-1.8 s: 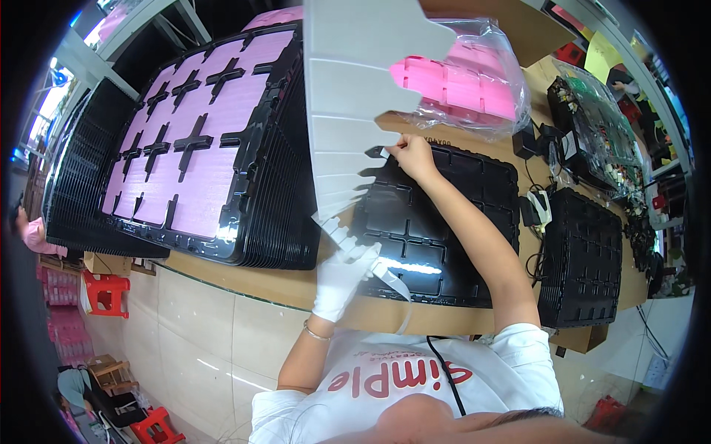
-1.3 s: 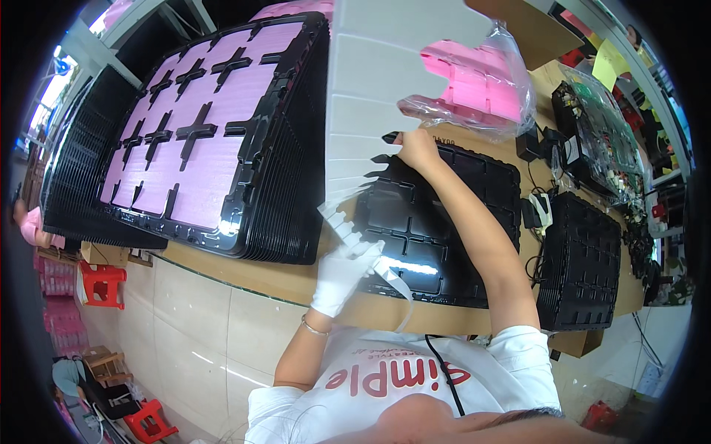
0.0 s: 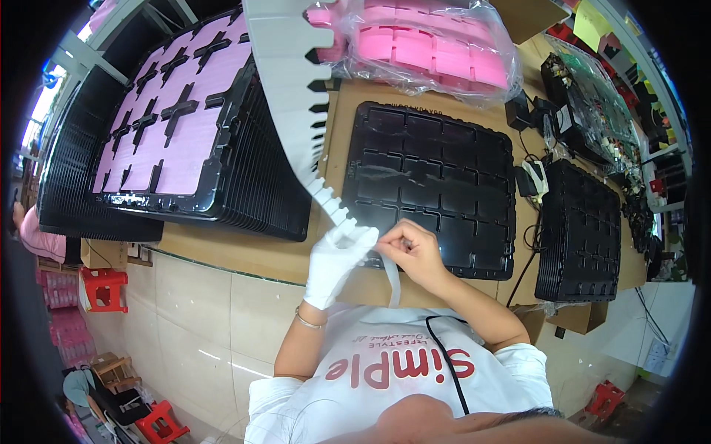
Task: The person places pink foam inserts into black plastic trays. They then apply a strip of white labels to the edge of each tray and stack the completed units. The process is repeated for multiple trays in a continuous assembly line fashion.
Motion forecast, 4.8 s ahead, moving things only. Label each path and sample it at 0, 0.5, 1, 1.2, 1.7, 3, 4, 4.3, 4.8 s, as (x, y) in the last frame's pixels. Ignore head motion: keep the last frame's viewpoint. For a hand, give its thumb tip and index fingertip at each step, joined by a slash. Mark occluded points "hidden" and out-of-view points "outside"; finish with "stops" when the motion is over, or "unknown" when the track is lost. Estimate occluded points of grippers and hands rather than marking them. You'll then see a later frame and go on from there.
long white label strip: (298, 139) (296, 156) (307, 164) (312, 164) (312, 161) (312, 164) (325, 166) (325, 166) (297, 160)
small white adhesive tab: (375, 244) (356, 240) (358, 242) (360, 241) (359, 241) (359, 240) (359, 239) (360, 239) hidden
left hand: (369, 232)/(365, 230) (344, 240)/(337, 234) (345, 241)/(340, 239) (346, 242)/(342, 239) (347, 243)/(345, 240) (347, 243)/(344, 244) (347, 245)/(345, 243) (347, 247)/(344, 244) (371, 245)/(369, 241)
right hand: (379, 248)/(383, 245) (363, 239)/(366, 233) (364, 237)/(365, 230) (362, 235)/(365, 227) (366, 239)/(367, 228) (365, 239)/(366, 229) (367, 236)/(372, 231) (368, 242)/(370, 238) (391, 251)/(385, 246)

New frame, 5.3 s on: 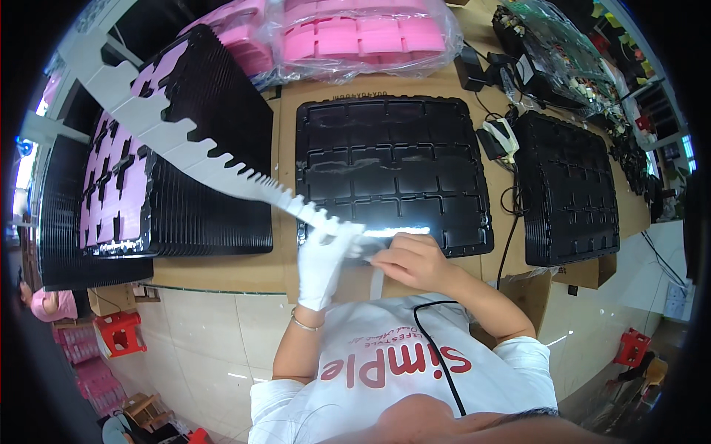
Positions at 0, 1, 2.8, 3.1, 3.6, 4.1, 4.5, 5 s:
long white label strip: (228, 178) (210, 174) (250, 171) (257, 164) (402, 149) (397, 152) (389, 150) (387, 155)
small white adhesive tab: (370, 259) (443, 118) hidden hidden hidden hidden hidden hidden
small white adhesive tab: hidden hidden (465, 229) (493, 251) hidden hidden hidden hidden
left hand: (343, 228)/(340, 221) (336, 229)/(333, 223) (365, 237)/(360, 229) (368, 240)/(367, 234) (425, 239)/(418, 236) (445, 237)/(440, 241) (446, 222)/(447, 228) (448, 222)/(448, 229)
right hand: (384, 249)/(385, 248) (446, 115)/(451, 115) (469, 229)/(470, 228) (495, 254)/(503, 253) (477, 282)/(483, 271) (489, 263)/(484, 251) (482, 249)/(476, 236) (479, 249)/(468, 237)

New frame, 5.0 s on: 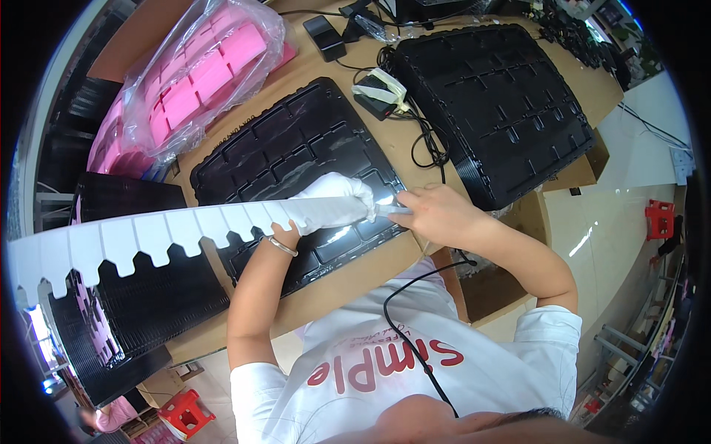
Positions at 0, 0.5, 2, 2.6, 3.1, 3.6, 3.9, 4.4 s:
long white label strip: (209, 221) (165, 230) (108, 268) stops
pink foam insert: hidden hidden (206, 86) (175, 78) (218, 156) (285, 183) (288, 190) (282, 195)
left hand: (363, 210)/(368, 217) (350, 220)/(360, 223) (223, 136)/(219, 128) (228, 118)/(197, 95) (176, 228)/(194, 192) (256, 268)/(242, 262) (264, 277)/(239, 267) (227, 219)/(209, 207)
right hand: (412, 222)/(395, 214) (391, 211)/(388, 206) (259, 49)/(259, 44) (229, 46)/(218, 36) (285, 145)/(281, 135) (364, 187)/(366, 151) (377, 183)/(380, 145) (332, 140)/(331, 121)

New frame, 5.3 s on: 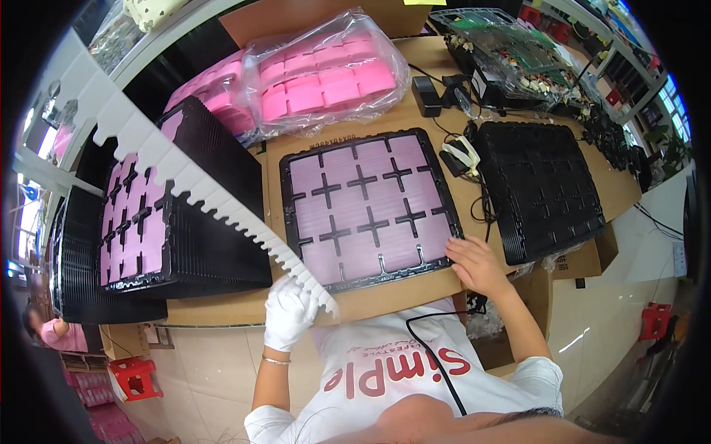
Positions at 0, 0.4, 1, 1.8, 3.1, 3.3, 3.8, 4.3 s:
long white label strip: (206, 191) (206, 191) (206, 191) (206, 191) (249, 186) (210, 217) (246, 201) (250, 200)
black plastic tray: (368, 208) (367, 208) (191, 170) (133, 213) stops
pink foam insert: (367, 206) (367, 207) (189, 167) (131, 212) stops
small white adhesive tab: hidden hidden hidden hidden (337, 274) (328, 277) (306, 174) (306, 173)
left hand: (319, 300)/(317, 277) (292, 266)/(284, 254) (97, 235)/(85, 205) (191, 251)/(184, 217) (323, 260)/(323, 258) (309, 252)/(310, 251) stops
right hand: (450, 266)/(445, 251) (451, 238)/(453, 210) (455, 252)/(458, 212) (402, 268)/(396, 235) (341, 278)/(345, 275) (335, 270)/(337, 266) (305, 168)/(308, 167) (308, 168)/(310, 165)

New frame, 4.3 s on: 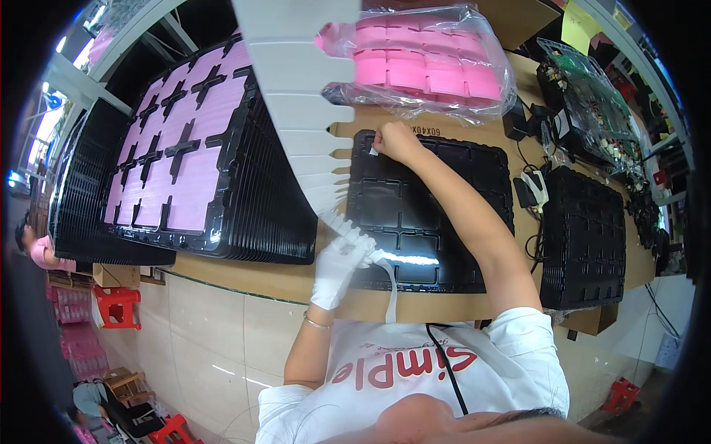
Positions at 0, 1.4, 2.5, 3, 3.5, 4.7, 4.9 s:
long white label strip: (311, 164) (289, 182) (347, 184) (294, 173) (309, 178) (278, 176) (275, 176)
small white adhesive tab: hidden hidden hidden (381, 267) (405, 274) (484, 162) (478, 163)
left hand: (369, 242)/(366, 238) (348, 267)/(341, 256) (352, 272)/(349, 269) (377, 261)/(373, 254) (393, 244)/(390, 238) (380, 245)/(379, 241) (379, 245)/(376, 241)
right hand: (377, 146)/(379, 144) (374, 264)/(375, 260) (372, 268)/(372, 263) (386, 269)/(385, 265) (420, 269)/(420, 267) (484, 160)/(489, 161) (480, 166)/(483, 166)

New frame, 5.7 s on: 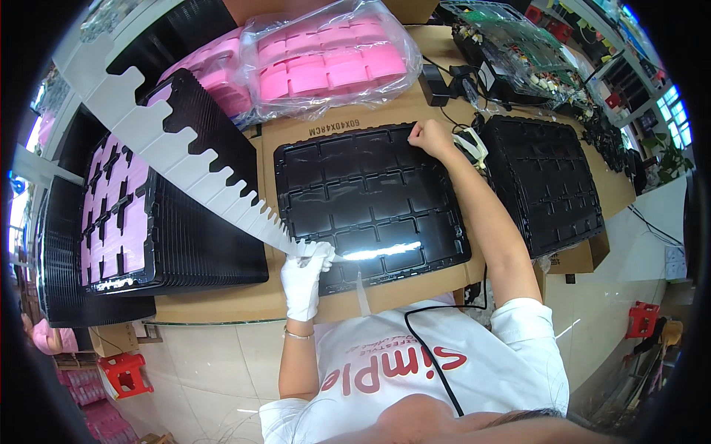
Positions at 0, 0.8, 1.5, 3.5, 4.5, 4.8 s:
long white label strip: (220, 195) (279, 206) (264, 207) (246, 223) (242, 167) (242, 167)
pink foam insert: (330, 70) (330, 70) (330, 70) (330, 70) (326, 73) (318, 57)
small white adhesive tab: hidden (383, 256) (440, 247) hidden hidden hidden
left hand: (326, 247)/(321, 243) (373, 251)/(368, 251) (372, 257)/(366, 251) (356, 281)/(349, 272) (339, 120)/(334, 104) (352, 123)/(346, 109)
right hand: (410, 140)/(415, 141) (390, 263)/(393, 258) (444, 242)/(450, 239) (498, 299)/(501, 296) (348, 77)/(348, 75) (343, 39)/(346, 36)

